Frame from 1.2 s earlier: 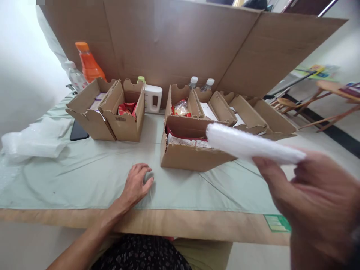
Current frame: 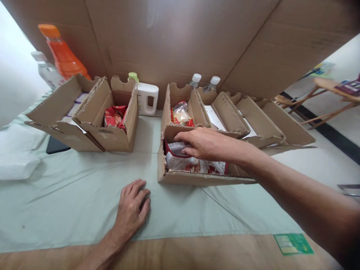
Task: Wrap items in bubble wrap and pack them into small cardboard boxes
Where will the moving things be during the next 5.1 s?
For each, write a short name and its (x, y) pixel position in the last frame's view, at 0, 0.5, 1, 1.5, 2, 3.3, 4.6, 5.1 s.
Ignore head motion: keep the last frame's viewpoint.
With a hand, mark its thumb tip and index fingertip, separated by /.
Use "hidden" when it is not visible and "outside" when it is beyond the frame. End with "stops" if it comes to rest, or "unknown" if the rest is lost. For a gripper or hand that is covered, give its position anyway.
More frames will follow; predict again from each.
bubble wrap piece: (179, 149) (177, 147) (182, 149) (189, 148) (189, 148) (162, 189) (129, 160) (141, 125)
cardboard box with white and maroon pouch: (201, 163) (201, 163) (201, 163) (201, 163) (201, 163) (178, 218) (137, 169) (149, 133)
left hand: (145, 198)/(150, 194) (144, 197)/(150, 193) (145, 198)/(150, 193) (145, 198)/(149, 194) (146, 205)/(147, 188) (143, 247)/(128, 209) (146, 234)/(136, 207) (161, 182)/(157, 158)
right hand: (186, 147)/(180, 146) (186, 143)/(183, 149) (190, 147)/(183, 152) (195, 145)/(195, 154) (300, 197)/(291, 180) (204, 229)/(200, 193) (165, 164)/(160, 150) (170, 159)/(165, 154)

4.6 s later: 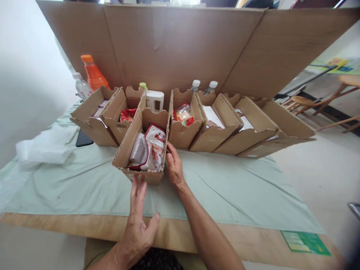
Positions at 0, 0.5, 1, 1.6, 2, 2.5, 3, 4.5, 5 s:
bubble wrap piece: (139, 149) (149, 123) (148, 115) stops
cardboard box with white and maroon pouch: (145, 150) (155, 126) (150, 116) stops
cardboard box with red packets: (125, 114) (125, 114) (125, 114) (120, 116) (108, 135) (157, 176) (163, 153) (157, 163) (157, 163)
left hand: (152, 209)/(143, 183) (165, 170)/(161, 149) (151, 166)/(150, 151) (115, 176)/(115, 167) (103, 173)/(94, 161) (115, 192)/(106, 172) (141, 168)/(139, 156) (101, 202)/(101, 197) (102, 207)/(103, 194)
right hand: (168, 153)/(164, 143) (173, 152)/(170, 149) (170, 154)/(166, 151) (125, 132)/(123, 116) (118, 152)/(114, 154) (211, 205)/(216, 178) (182, 172)/(185, 163) (183, 182)/(181, 176) (183, 183)/(181, 179)

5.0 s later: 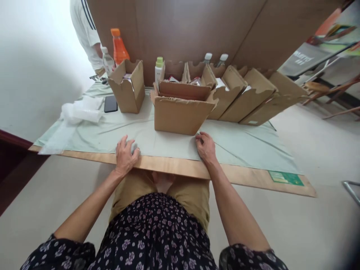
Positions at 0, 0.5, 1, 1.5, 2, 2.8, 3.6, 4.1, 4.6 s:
cardboard box with red packets: (183, 109) (186, 102) (197, 102) (199, 106) (200, 107) (190, 101) stops
bubble wrap piece: (88, 115) (88, 115) (88, 115) (88, 115) (92, 112) (163, 153) (181, 157) (182, 154) (181, 150)
left hand: (137, 146)/(136, 140) (164, 120)/(155, 105) (171, 127)/(165, 113) (147, 118)/(142, 108) (99, 114)/(96, 109) (164, 135)/(166, 142) (169, 155)/(170, 147) (172, 163)/(175, 161) (170, 155)/(171, 159)
right hand: (196, 138)/(194, 135) (199, 127)/(202, 120) (202, 128)/(204, 128) (202, 130)/(205, 132) (202, 131)/(206, 131) (183, 141)/(183, 137) (200, 140)/(199, 140) (191, 175)/(191, 155) (186, 170)/(188, 155)

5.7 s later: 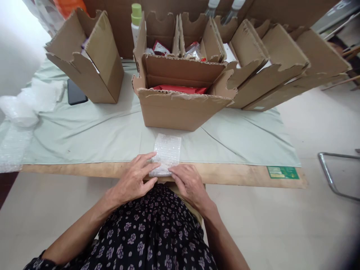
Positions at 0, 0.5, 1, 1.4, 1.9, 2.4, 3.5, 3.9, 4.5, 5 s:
cardboard box with red packets: (180, 96) (180, 96) (180, 96) (180, 96) (180, 96) (180, 92) (182, 89) (207, 98) (110, 114) (103, 104)
bubble wrap piece: (166, 156) (165, 152) (166, 154) (164, 160) (182, 160) (201, 62) (152, 96) (169, 107) (100, 135) (110, 130)
left hand: (154, 174)/(160, 166) (156, 159)/(159, 155) (157, 155)/(159, 149) (162, 164)/(161, 155) (165, 162)/(167, 146) (149, 109)/(152, 105) (144, 115)/(124, 87) (177, 128)/(166, 104) (121, 159)/(97, 143) (134, 163)/(111, 146)
right hand: (173, 173)/(165, 170) (173, 169)/(168, 164) (171, 165)/(168, 157) (173, 166)/(168, 162) (194, 165)/(191, 162) (215, 59)/(210, 63) unknown

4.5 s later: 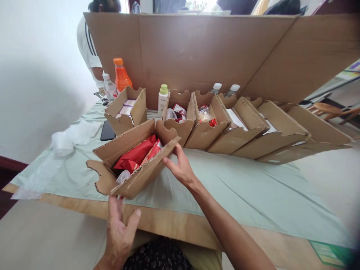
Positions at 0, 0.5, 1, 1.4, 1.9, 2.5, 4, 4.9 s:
cardboard box with red packets: (137, 159) (131, 149) (134, 147) (132, 146) (133, 144) (149, 123) (150, 115) (150, 115)
bubble wrap piece: (124, 178) (131, 171) (135, 168) (133, 168) (136, 167) (150, 135) hidden hidden
left hand: (136, 205)/(118, 183) (145, 211)/(128, 188) (149, 206)/(135, 184) (148, 205)/(135, 185) (142, 200)/(128, 182) (155, 165)/(153, 150) (116, 125)/(114, 114) (71, 176)/(62, 163)
right hand: (162, 159)/(168, 140) (155, 144)/(158, 131) (155, 153)/(157, 136) (148, 158)/(152, 138) (155, 156)/(156, 141) (166, 162)/(161, 157) (186, 164)/(183, 162) (181, 201)/(181, 189)

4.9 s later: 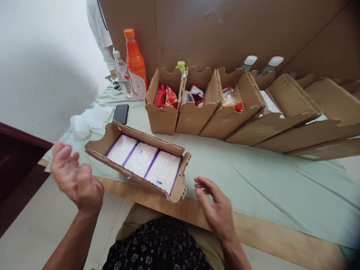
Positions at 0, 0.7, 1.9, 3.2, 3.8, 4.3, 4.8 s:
cardboard box with white and purple packs: (139, 161) (208, 137) (207, 135) (201, 138) stops
bubble wrap piece: hidden hidden (78, 123) (163, 171) (184, 191) (190, 184) (195, 186)
left hand: (89, 157)/(80, 144) (163, 142)/(164, 133) (90, 128)/(68, 121) (152, 192)/(158, 177) (177, 192)/(178, 179) (148, 174)/(144, 162) (187, 203)/(190, 195)
right hand: (195, 189)/(195, 177) (211, 161)/(217, 157) (216, 164)/(218, 162) unknown

